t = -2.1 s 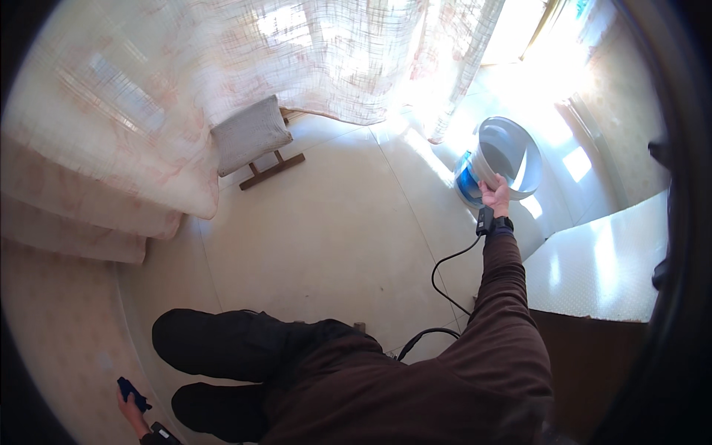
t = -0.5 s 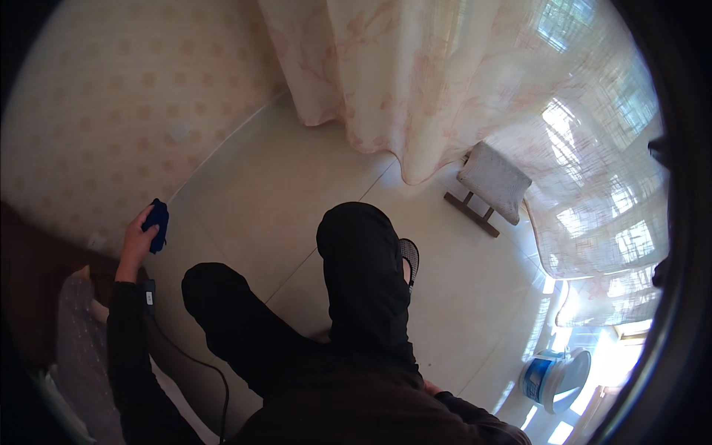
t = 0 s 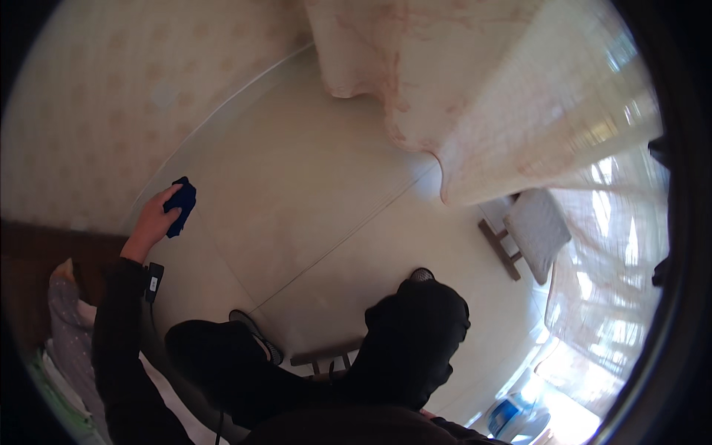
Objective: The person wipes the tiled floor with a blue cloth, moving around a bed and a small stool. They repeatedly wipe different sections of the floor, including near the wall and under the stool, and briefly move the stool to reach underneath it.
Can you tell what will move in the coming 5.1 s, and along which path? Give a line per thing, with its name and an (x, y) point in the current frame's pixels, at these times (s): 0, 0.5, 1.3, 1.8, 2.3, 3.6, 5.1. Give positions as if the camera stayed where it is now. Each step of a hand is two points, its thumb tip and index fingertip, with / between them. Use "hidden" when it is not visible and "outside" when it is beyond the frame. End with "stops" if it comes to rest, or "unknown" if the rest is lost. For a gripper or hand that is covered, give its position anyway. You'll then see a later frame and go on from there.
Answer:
blue cloth: (181, 205) (184, 222) (172, 220) (217, 211) (271, 216) (193, 307) (291, 250)
small wooden stool: (328, 360) (356, 372) (331, 395) stops
left hand: (178, 210)/(180, 184) (179, 230)/(183, 206) (168, 220)/(171, 201) (189, 205)/(214, 185) (244, 211)/(254, 194) (182, 305)/(184, 300) (294, 252)/(296, 238)
right hand: (412, 393)/(404, 395) (442, 373)/(435, 378) (503, 308)/(501, 311) (322, 178)/(314, 152) (303, 192)/(297, 191) (289, 176)/(282, 167) (303, 242)/(300, 238)

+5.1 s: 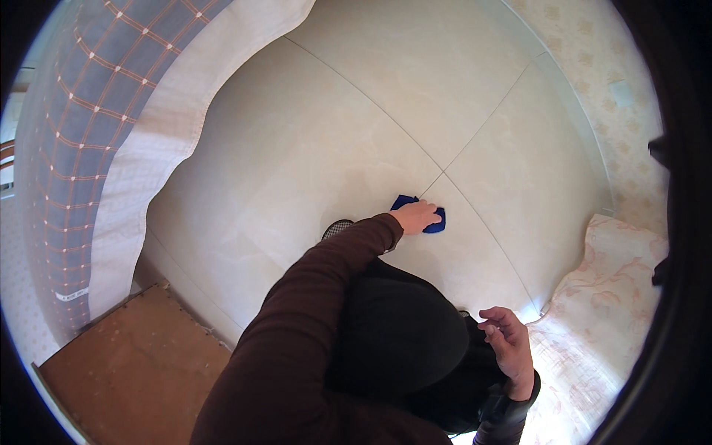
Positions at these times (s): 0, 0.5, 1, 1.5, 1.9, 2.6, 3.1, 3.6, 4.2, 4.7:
blue cloth: (421, 215) (218, 217) (302, 108) (450, 232) (254, 208) (192, 200) (444, 168) (259, 178) (179, 209) (354, 76)
left hand: (421, 221)/(436, 216) (220, 209)/(208, 203) (310, 120)/(304, 99) (439, 233)/(453, 223) (248, 204)/(252, 197) (198, 201)/(198, 201) (429, 180)/(429, 177) (257, 187)/(250, 168) (177, 209)/(174, 209) (345, 92)/(350, 83)
right hand: (487, 328)/(487, 314) (486, 334)/(484, 321) (476, 342)/(478, 323) (479, 354)/(481, 333) (482, 343)/(480, 324) (479, 318)/(480, 303) (474, 322)/(477, 304) (477, 320)/(478, 304) (481, 299)/(483, 296) (474, 305)/(475, 298)

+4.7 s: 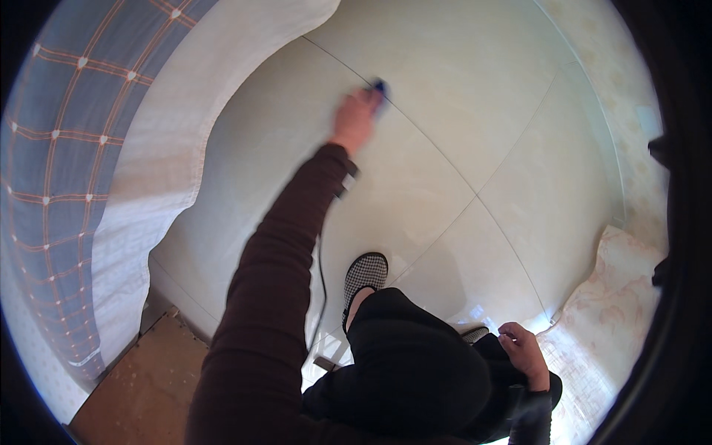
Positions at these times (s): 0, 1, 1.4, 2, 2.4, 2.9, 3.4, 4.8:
blue cloth: (377, 93) (253, 268) (229, 307) (185, 276) (196, 286) (289, 363) (267, 257) (468, 284)
left hand: (368, 112)/(372, 101) (214, 119)/(206, 104) (233, 310)/(218, 301) (184, 280)/(172, 271) (193, 289)/(180, 285) (284, 357)/(273, 358) (275, 258)/(252, 242) (462, 280)/(477, 278)
right hand: (501, 339)/(502, 331) (505, 329)/(506, 323) (505, 316)/(503, 315) (509, 314)/(509, 314) (508, 312)/(509, 311) (508, 319)/(508, 315) (506, 339)/(505, 332) (504, 406)/(515, 391)

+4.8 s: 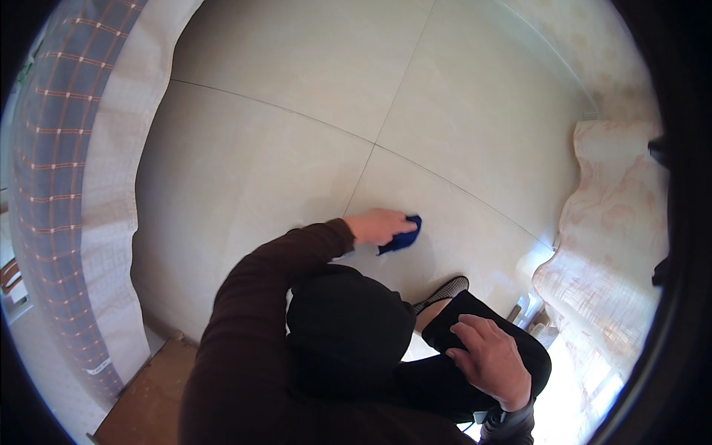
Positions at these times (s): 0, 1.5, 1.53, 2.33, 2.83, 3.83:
blue cloth: (400, 234) (426, 201) (425, 216) (550, 298) (590, 345) (446, 163)
left hand: (391, 231)/(410, 224) (410, 203)/(423, 196) (414, 222)/(430, 218) (530, 304)/(563, 257) (517, 401)/(568, 351) (498, 342)/(497, 315)
right hand: (454, 354)/(459, 332) (455, 366)/(465, 342) (456, 367)/(466, 343) (520, 357)/(571, 293) (589, 355)/(615, 320) (434, 178)/(432, 155)

